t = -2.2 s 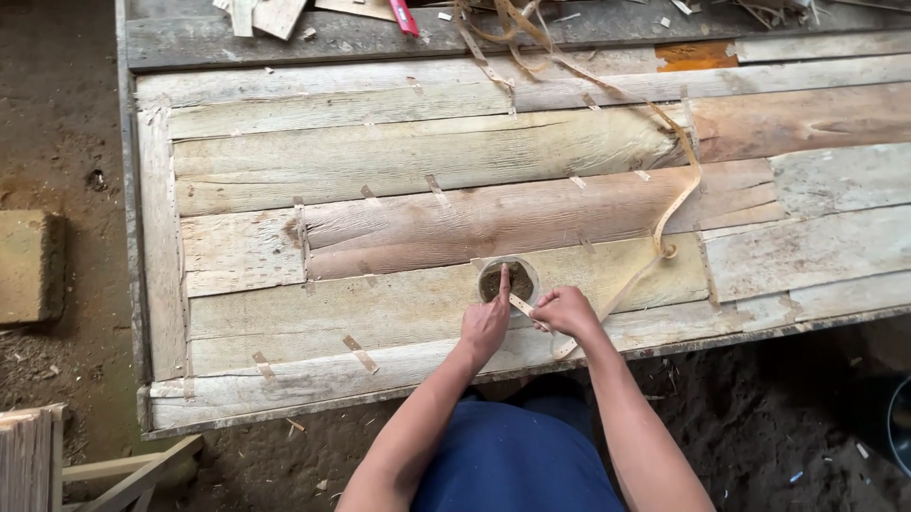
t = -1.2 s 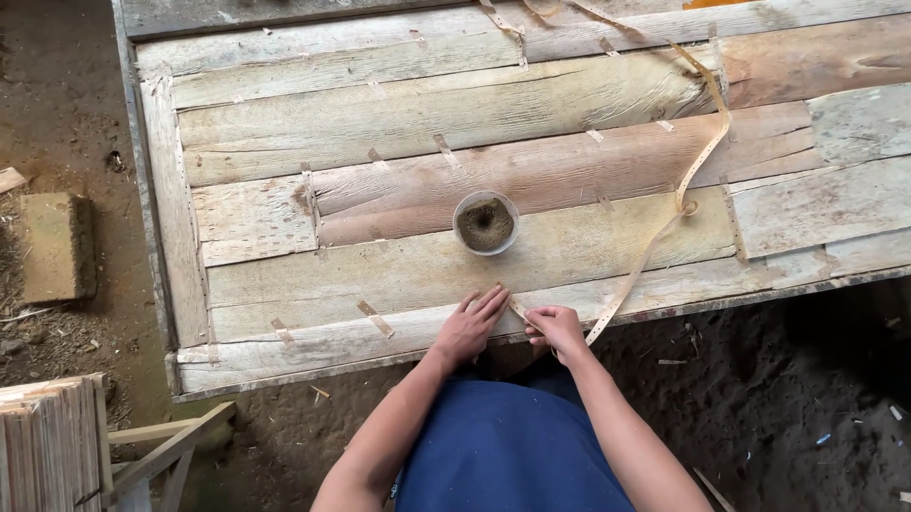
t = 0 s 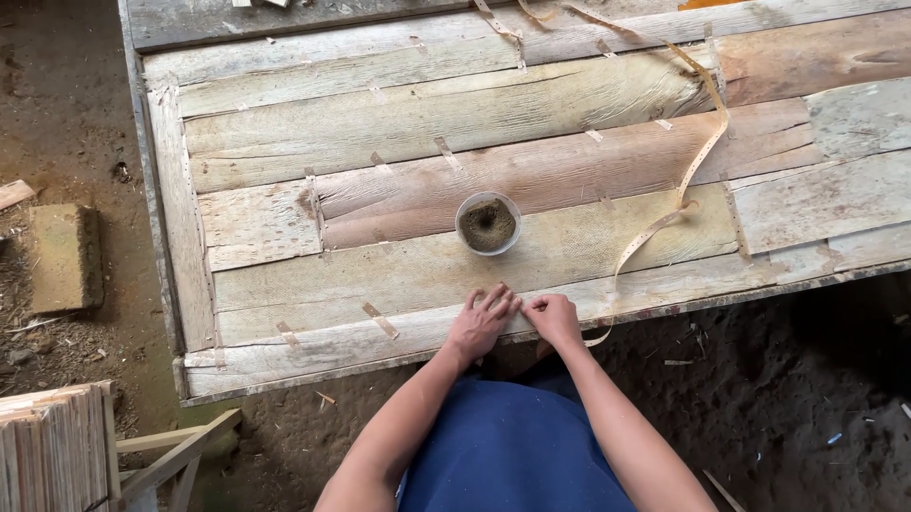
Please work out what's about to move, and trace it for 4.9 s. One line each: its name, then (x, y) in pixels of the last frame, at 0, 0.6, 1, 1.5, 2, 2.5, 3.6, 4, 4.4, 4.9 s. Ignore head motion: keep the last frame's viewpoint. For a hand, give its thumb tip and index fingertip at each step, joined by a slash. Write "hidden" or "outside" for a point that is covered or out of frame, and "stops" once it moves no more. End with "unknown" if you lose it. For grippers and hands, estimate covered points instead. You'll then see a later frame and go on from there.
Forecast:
small clear plastic cup with brown sponge: (488, 223) (488, 223) (488, 223) (488, 223) (488, 223) (495, 227) (575, 243) stops
long tan paper tape strip: (682, 192) (682, 192) (688, 189) (699, 185) (704, 176) (749, 162) (758, 170) stops
left hand: (497, 325)/(517, 304) (498, 330)/(519, 306) (524, 311)/(530, 275) (558, 286)/(558, 262) (541, 258)/(529, 234) (473, 234)/(468, 226) (590, 223)/(586, 208) (572, 216)/(574, 201) (586, 209)/(588, 193) (591, 210)/(593, 196)
right hand: (525, 309)/(526, 307) (518, 323)/(517, 319) (555, 308)/(562, 295) (559, 294)/(563, 282) (570, 282)/(566, 282) (853, 265)/(862, 261) (655, 224)/(651, 216) (733, 253)/(748, 254) (740, 250)/(743, 255) (740, 235)/(749, 252)

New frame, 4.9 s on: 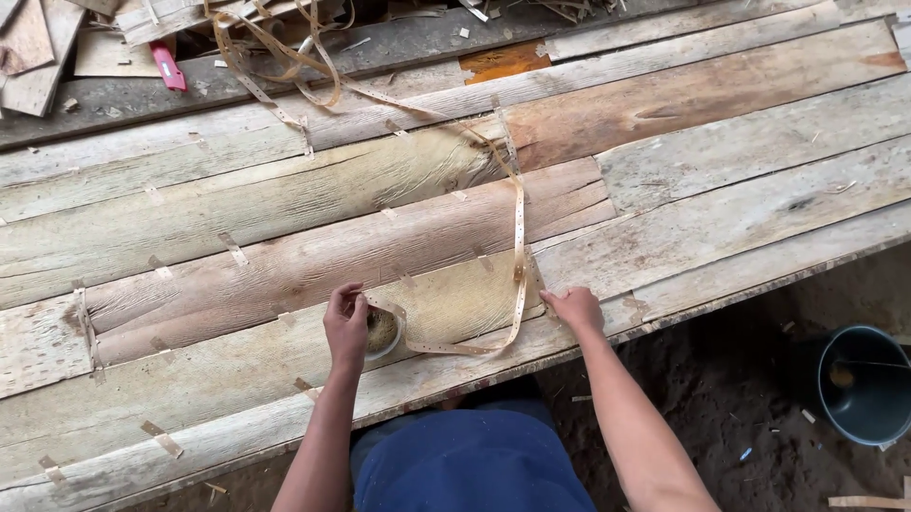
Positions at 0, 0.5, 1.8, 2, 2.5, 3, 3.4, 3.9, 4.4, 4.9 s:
small clear plastic cup with brown sponge: (377, 330) (377, 330) (377, 330) (377, 330) (377, 330) (377, 330) (377, 330) (377, 330) (365, 312) (328, 292)
long tan paper tape strip: (520, 246) (521, 233) (502, 241) (496, 247) (494, 245) (488, 244) (491, 243) (492, 244) (478, 255) (468, 250)
left hand: (359, 298)/(359, 285) (356, 301)/(355, 286) (353, 314)/(333, 292) (348, 315)/(330, 296) (362, 368)/(357, 319) (361, 375)/(356, 318) (361, 366)/(357, 309) (350, 362)/(353, 308) (345, 352)/(372, 314) (336, 369)/(340, 340)
right hand: (542, 296)/(556, 311) (548, 269)/(541, 297) (385, 334)/(382, 326) (379, 339)/(377, 334) (375, 334)/(374, 335) (372, 332)/(379, 324) (373, 328)/(380, 323) (392, 339)/(397, 334) (417, 378)/(419, 364) (388, 388)/(392, 385)

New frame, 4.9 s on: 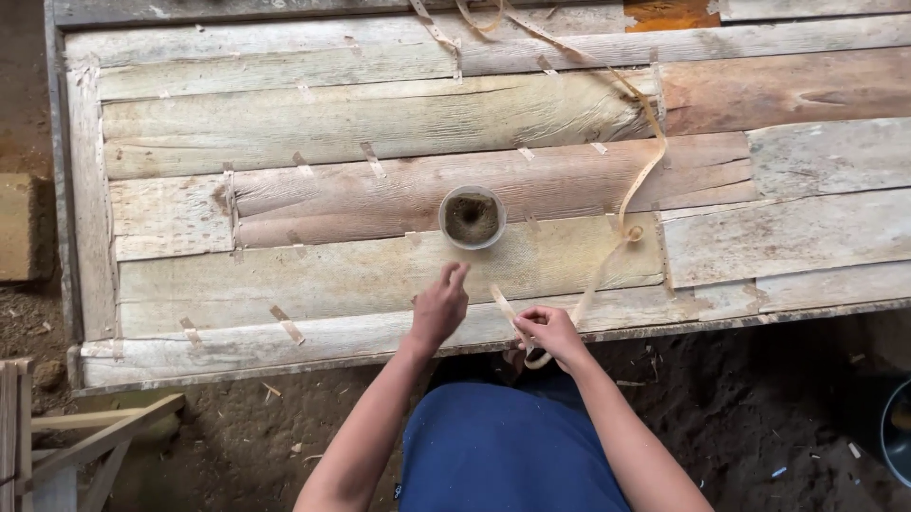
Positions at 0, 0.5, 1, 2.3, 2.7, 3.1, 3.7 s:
left hand: (459, 294)/(470, 267) (472, 329)/(496, 305) (474, 331)/(498, 305) (480, 337)/(501, 313) (479, 337)/(502, 316) (488, 323)/(506, 300) (524, 312)/(525, 295)
right hand: (515, 321)/(515, 319) (513, 330)/(510, 328) (515, 325)/(519, 326) (504, 320)/(505, 320) (503, 323)/(505, 320) (533, 306)/(543, 293) (541, 293)/(539, 298)

